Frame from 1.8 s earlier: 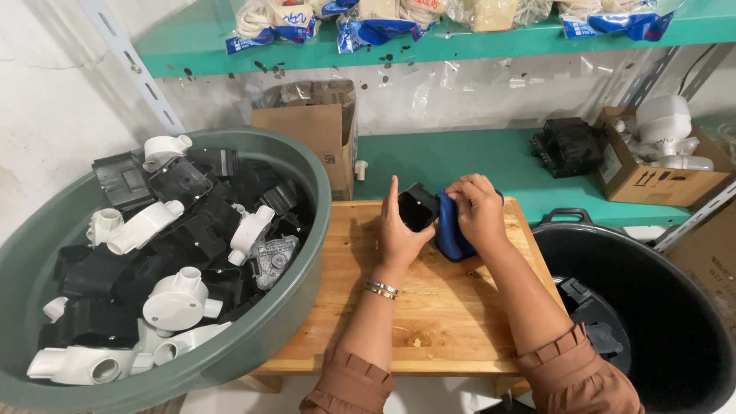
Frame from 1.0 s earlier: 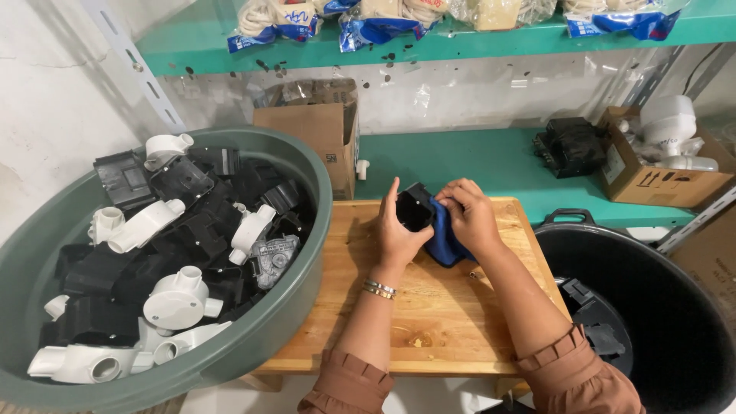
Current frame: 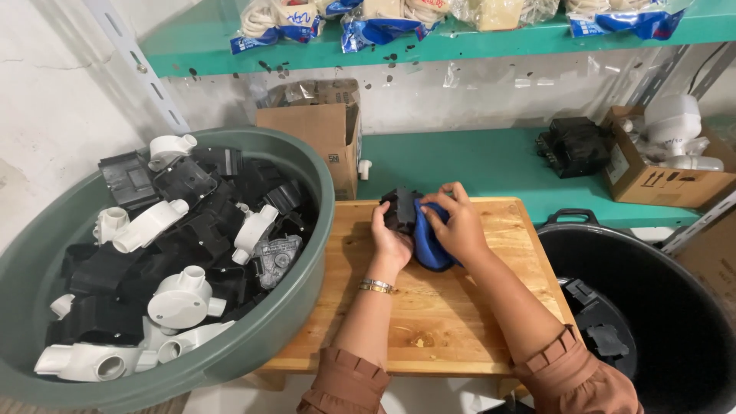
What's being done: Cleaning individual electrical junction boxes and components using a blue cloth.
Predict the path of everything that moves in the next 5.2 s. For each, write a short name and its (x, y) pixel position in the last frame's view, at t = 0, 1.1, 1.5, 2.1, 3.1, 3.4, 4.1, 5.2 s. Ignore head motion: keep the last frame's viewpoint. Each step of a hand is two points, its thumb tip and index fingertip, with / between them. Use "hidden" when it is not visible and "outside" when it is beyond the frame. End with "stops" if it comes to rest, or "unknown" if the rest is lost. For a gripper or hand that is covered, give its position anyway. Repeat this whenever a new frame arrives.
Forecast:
blue cloth with dark trim: (429, 239) (664, 342) (647, 349) (618, 338) (333, 286) (295, 282) (329, 260) (447, 252)
black plastic junction box: (400, 210) (620, 274) (610, 321) hidden hidden hidden hidden hidden
black plastic junction box: (204, 237) hidden hidden hidden hidden hidden (224, 177) (397, 218)
left hand: (387, 199)/(403, 197) (613, 241)/(612, 253) (607, 305)/(579, 323) (614, 336)/(582, 314) (281, 248)/(302, 243) (193, 234)/(205, 221) (184, 165)/(194, 147) (381, 198)/(394, 201)
right hand: (425, 209)/(423, 201) (635, 266)/(621, 245) (607, 303)/(607, 305) (599, 291)/(596, 291) (322, 235)/(325, 238) (255, 256)/(262, 239) (328, 188)/(295, 189) (445, 196)/(439, 194)

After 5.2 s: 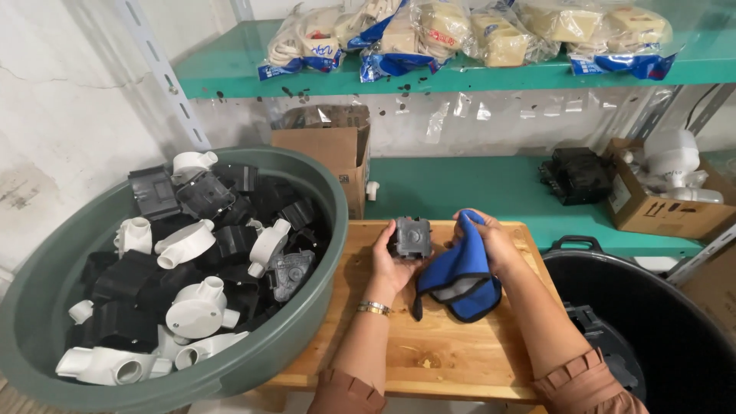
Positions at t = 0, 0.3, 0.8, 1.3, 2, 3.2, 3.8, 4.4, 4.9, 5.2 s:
blue cloth with dark trim: (460, 274) (460, 286) (449, 272) (449, 272) (438, 283) (447, 278) (444, 281) (443, 283) (437, 279) (454, 265)
black plastic junction box: (411, 238) (416, 238) (415, 242) (418, 246) (414, 244) (420, 253) (417, 244) (410, 240) stops
left hand: (395, 219)/(407, 221) (396, 220)/(413, 215) (400, 223)/(414, 219) (412, 225)/(416, 226) (405, 222)/(406, 228) (418, 224)/(421, 230) (405, 227)/(412, 235) (396, 217)/(401, 225) (402, 218)/(409, 218) (432, 237)/(416, 214)
right hand: (458, 218)/(452, 216) (450, 225)/(441, 226) (435, 235)/(433, 222) (436, 236)/(434, 228) (416, 255)/(413, 248) (430, 240)/(430, 233) (421, 248)/(418, 242) (415, 256)/(411, 252) (412, 250)/(408, 244) (446, 227)/(445, 218)

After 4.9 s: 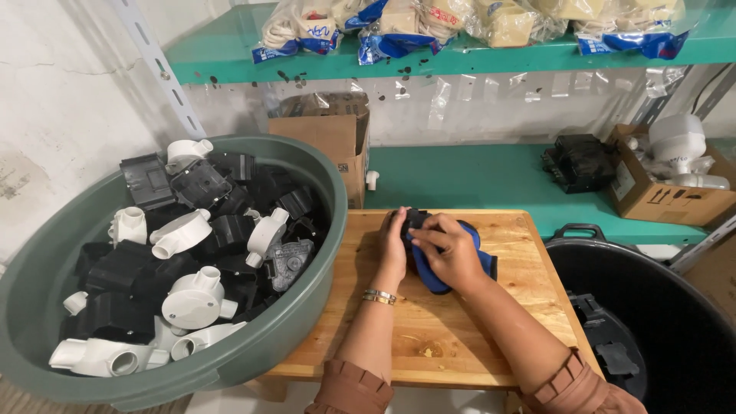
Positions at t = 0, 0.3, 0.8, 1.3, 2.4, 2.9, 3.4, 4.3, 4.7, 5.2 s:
blue cloth with dark trim: (439, 267) (456, 254) (452, 258) (451, 260) (453, 260) (455, 255) (448, 259) (459, 259) (460, 243) (452, 254)
black plastic junction box: (415, 228) (416, 226) (422, 229) (416, 224) (412, 219) (406, 217) (413, 220) (405, 216) (416, 222) (419, 231)
left hand: (404, 206)/(410, 206) (434, 225)/(418, 201) (441, 256)/(427, 206) (440, 249)/(420, 202) (439, 239)/(407, 196) (428, 236)/(392, 195) (432, 246)/(410, 199) (414, 214)/(377, 195) (402, 214)/(408, 202) (437, 228)/(430, 212)
right hand: (413, 239)/(410, 232) (449, 214)/(448, 205) (437, 225)/(435, 216) (440, 224)/(437, 220) (440, 226)/(437, 222) (443, 222)/(440, 220) (431, 228)/(429, 230) (445, 226)/(441, 218) (459, 207)/(457, 199) (442, 218)/(441, 209)

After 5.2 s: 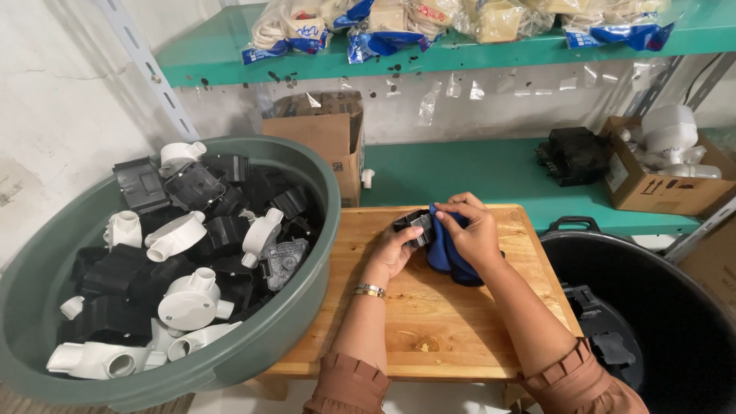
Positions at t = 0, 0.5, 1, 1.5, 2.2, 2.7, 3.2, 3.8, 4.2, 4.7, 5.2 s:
black plastic junction box: (414, 228) (413, 225) (411, 219) (405, 216) (406, 218) (400, 210) (402, 211) (407, 217) (405, 214) (411, 219) (411, 218)
left hand: (432, 225)/(425, 208) (421, 220)/(412, 212) (409, 215)/(408, 200) (413, 208)/(401, 205) (429, 222)/(410, 204) (414, 207)/(393, 197) (413, 216)/(398, 200) (419, 213)/(408, 198) (408, 211)/(400, 210) (419, 223)/(411, 197) (422, 217)/(411, 203)

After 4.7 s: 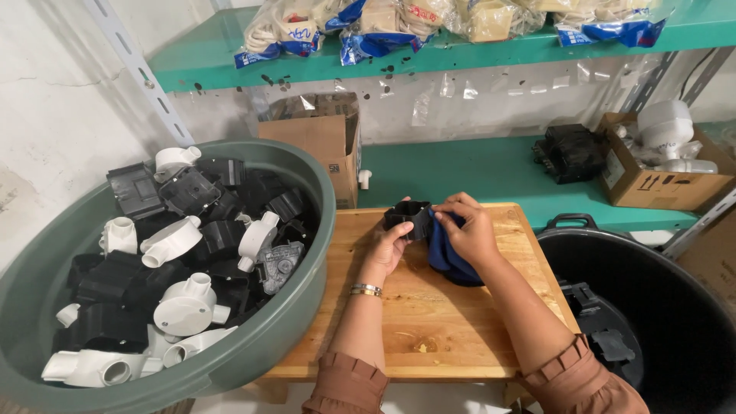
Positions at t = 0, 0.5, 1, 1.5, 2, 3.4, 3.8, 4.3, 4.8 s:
black plastic junction box: (408, 220) (408, 219) (402, 213) (396, 216) (402, 220) (406, 214) (405, 222) (411, 236) (413, 243)
left hand: (416, 224)/(408, 198) (419, 217)/(407, 204) (400, 213)/(394, 203) (402, 210)/(393, 207) (416, 223)/(401, 206) (399, 217)/(402, 201) (392, 222)/(395, 207) (400, 226)/(408, 214) (404, 232)/(412, 218)
right hand: (436, 214)/(433, 209) (439, 213)/(435, 208) (442, 206)/(441, 199) (431, 219)/(428, 215) (428, 225)/(427, 222) (438, 217)/(435, 214) (437, 215)/(433, 211) (432, 215)/(428, 215) (426, 222)/(425, 223)

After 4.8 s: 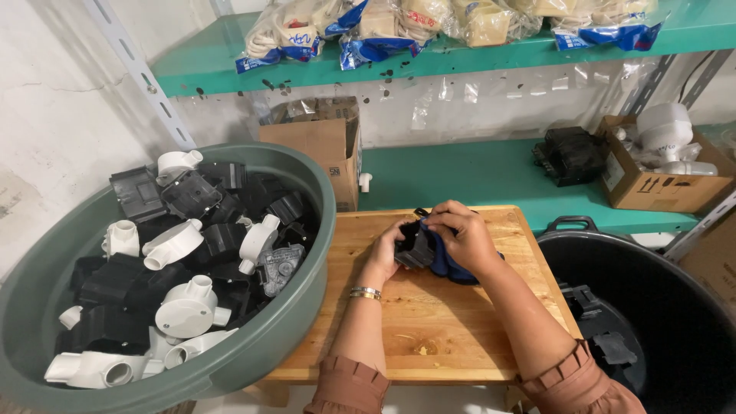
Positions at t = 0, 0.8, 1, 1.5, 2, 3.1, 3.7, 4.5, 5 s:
blue cloth with dark trim: (450, 256) (451, 267) (451, 267) (451, 266) (471, 291) (635, 352) (573, 277) (304, 242) (305, 251)
black plastic junction box: (414, 245) (411, 251) (411, 251) (405, 234) (434, 237) hidden hidden hidden hidden
left hand: (405, 234)/(414, 220) (402, 241)/(412, 229) (403, 243)/(412, 233) (388, 227)/(392, 218) (416, 226)/(421, 222) (667, 412)/(646, 372) (631, 399)/(635, 354) (226, 200)/(235, 186) (231, 224)/(241, 200)
right hand: (427, 223)/(426, 224) (429, 229)/(426, 230) (427, 231)/(425, 230) (435, 222)/(432, 221) (443, 239)/(445, 209) (633, 324)/(633, 311) (570, 241)/(561, 236) (274, 196)/(276, 199) (274, 211)/(276, 211)

